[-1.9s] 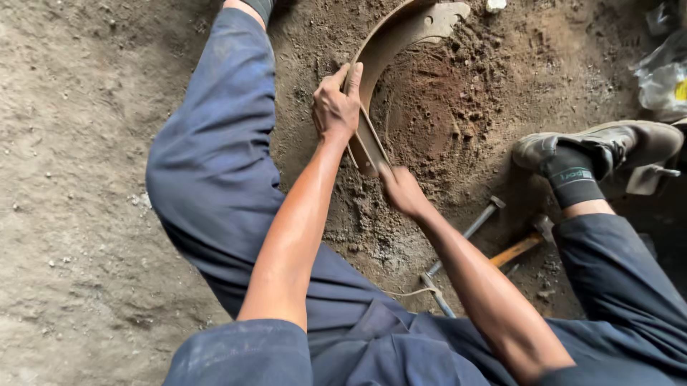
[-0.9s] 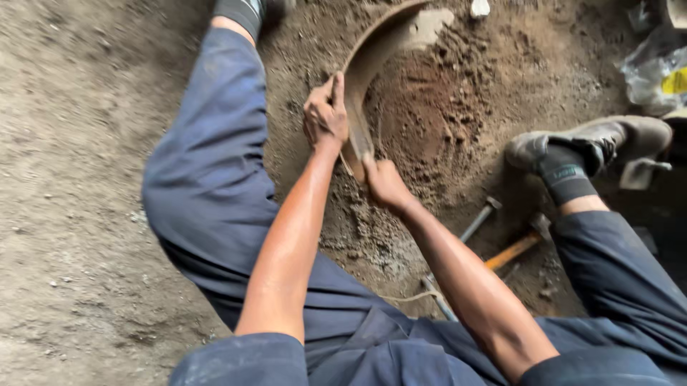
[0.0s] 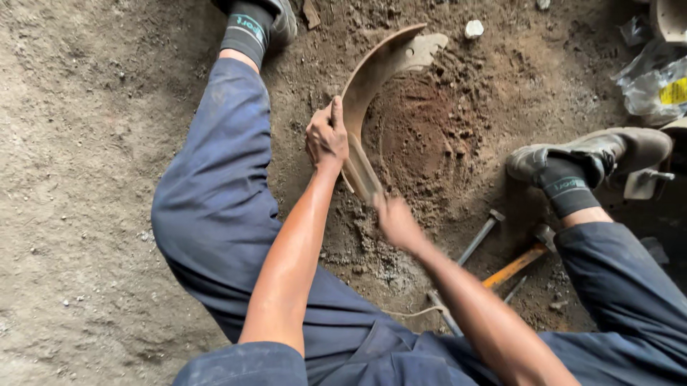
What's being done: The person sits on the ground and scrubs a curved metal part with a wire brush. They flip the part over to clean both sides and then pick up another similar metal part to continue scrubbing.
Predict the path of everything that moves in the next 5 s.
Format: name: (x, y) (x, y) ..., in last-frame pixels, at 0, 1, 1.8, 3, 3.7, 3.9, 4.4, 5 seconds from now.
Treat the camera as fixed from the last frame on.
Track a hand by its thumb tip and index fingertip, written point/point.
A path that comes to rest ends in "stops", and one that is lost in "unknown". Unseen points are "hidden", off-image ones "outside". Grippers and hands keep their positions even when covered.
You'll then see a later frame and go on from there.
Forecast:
wire brush: (366, 176) (369, 177) (365, 141) (371, 157) (368, 135) (376, 207) (380, 216) (365, 194)
right hand: (374, 194)/(379, 218) (379, 198)/(383, 222) (373, 162)/(372, 190) (380, 172)/(379, 195) (376, 159)/(375, 188) (389, 220)/(388, 241) (391, 227)/(393, 246) (378, 212)/(386, 234)

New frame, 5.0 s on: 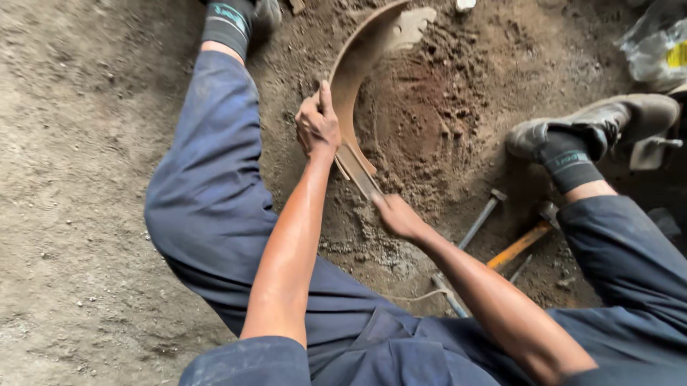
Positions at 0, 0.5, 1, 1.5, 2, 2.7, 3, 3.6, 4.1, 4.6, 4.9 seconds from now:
wire brush: (362, 177) (359, 171) (360, 169) (357, 161) (356, 152) (363, 176) (355, 138) (357, 139) (360, 118) (371, 99) (365, 157)
right hand: (375, 193)/(384, 215) (372, 188)/(383, 212) (372, 187)/(382, 211) (366, 182)/(377, 204) (366, 173)/(375, 200) (377, 196)/(378, 215) (363, 159)/(366, 188) (364, 161)/(369, 190) (366, 142)/(367, 173) (377, 118)/(382, 146) (378, 177)/(385, 189)

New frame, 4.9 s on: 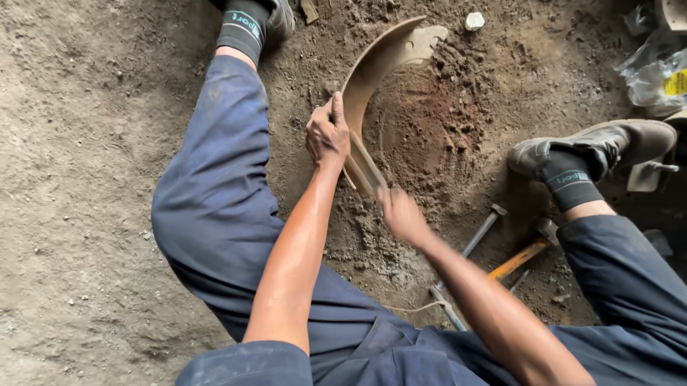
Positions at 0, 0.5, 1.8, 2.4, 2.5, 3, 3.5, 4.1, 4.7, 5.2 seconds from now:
curved rusty metal brake shoe: (357, 94) (368, 94) (368, 144) (360, 151) stops
wire brush: (367, 169) (385, 125) (380, 193) (405, 121) (397, 124) (393, 128) (376, 147) (378, 155) (415, 116) (424, 72)
left hand: (336, 97)/(335, 100) (356, 100)/(350, 92) (354, 126)/(352, 117) (346, 129)/(345, 121) (347, 130)/(346, 122) (347, 131)/(345, 123) (346, 127)/(346, 119) (345, 126)/(345, 120) (347, 128)/(345, 121) (352, 135)/(347, 127)
right hand: (380, 190)/(386, 202) (392, 145)/(390, 171) (386, 215)/(406, 197) (419, 155)/(414, 126) (399, 174)/(397, 141) (400, 173)/(396, 142) (393, 184)/(396, 180) (404, 189)/(389, 163) (398, 145)/(416, 121) (408, 106)/(427, 77)

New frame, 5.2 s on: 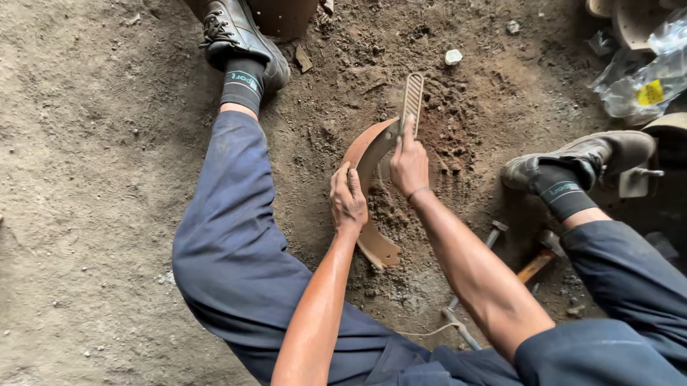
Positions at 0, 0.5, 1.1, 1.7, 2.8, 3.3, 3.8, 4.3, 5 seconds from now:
wire brush: (411, 108) (398, 152) (396, 159) (401, 129) (399, 161) (405, 151) (408, 140) (407, 129) (411, 124)
right hand: (400, 139)/(414, 112) (391, 187)/(402, 159) (391, 191)/(401, 162) (401, 168)/(406, 133) (397, 196)/(403, 167) (402, 189)/(409, 160) (402, 177)/(413, 144) (399, 160)/(410, 130) (399, 155)/(412, 126)

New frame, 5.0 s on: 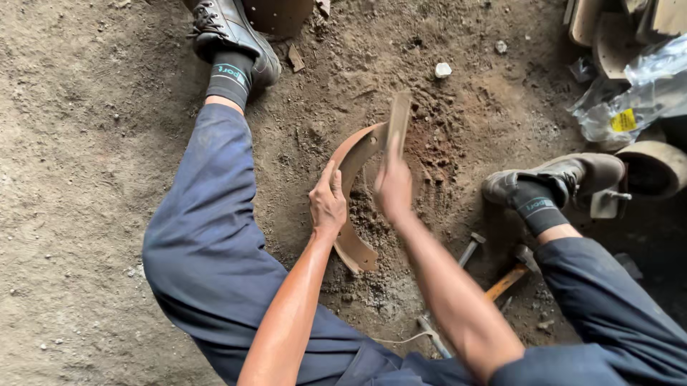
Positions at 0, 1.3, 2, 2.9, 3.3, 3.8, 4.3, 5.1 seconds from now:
wire brush: (397, 127) (398, 116) (391, 134) (407, 106) (402, 115) (402, 112) (396, 116) (377, 157)
right hand: (383, 157)/(399, 129) (388, 146)/(401, 118) (377, 172)/(393, 145) (393, 126)/(407, 103) (389, 144)/(404, 116) (391, 138)/(405, 111) (386, 147)/(400, 118) (366, 186)/(382, 154)

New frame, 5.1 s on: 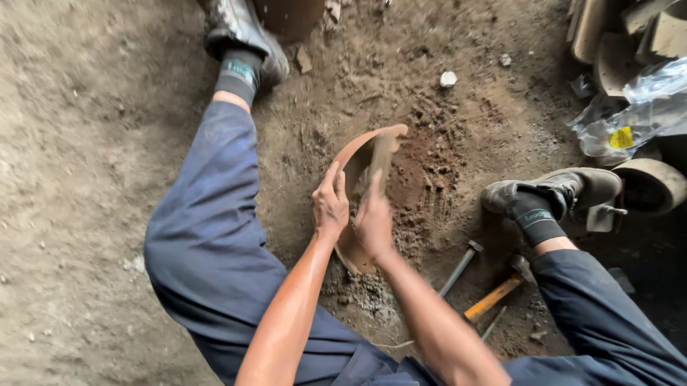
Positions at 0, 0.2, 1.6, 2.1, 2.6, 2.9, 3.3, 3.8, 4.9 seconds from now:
wire brush: (379, 169) (389, 157) (355, 191) (366, 184) (355, 205) (388, 162) (394, 156) (398, 157) (370, 175)
right hand: (367, 197)/(384, 167) (376, 185)/(393, 157) (349, 225)/(361, 192) (365, 214)/(372, 182) (362, 235)/(355, 208) (401, 196)/(392, 174) (406, 202)/(399, 186) (417, 192)/(407, 167) (380, 214)/(369, 191)

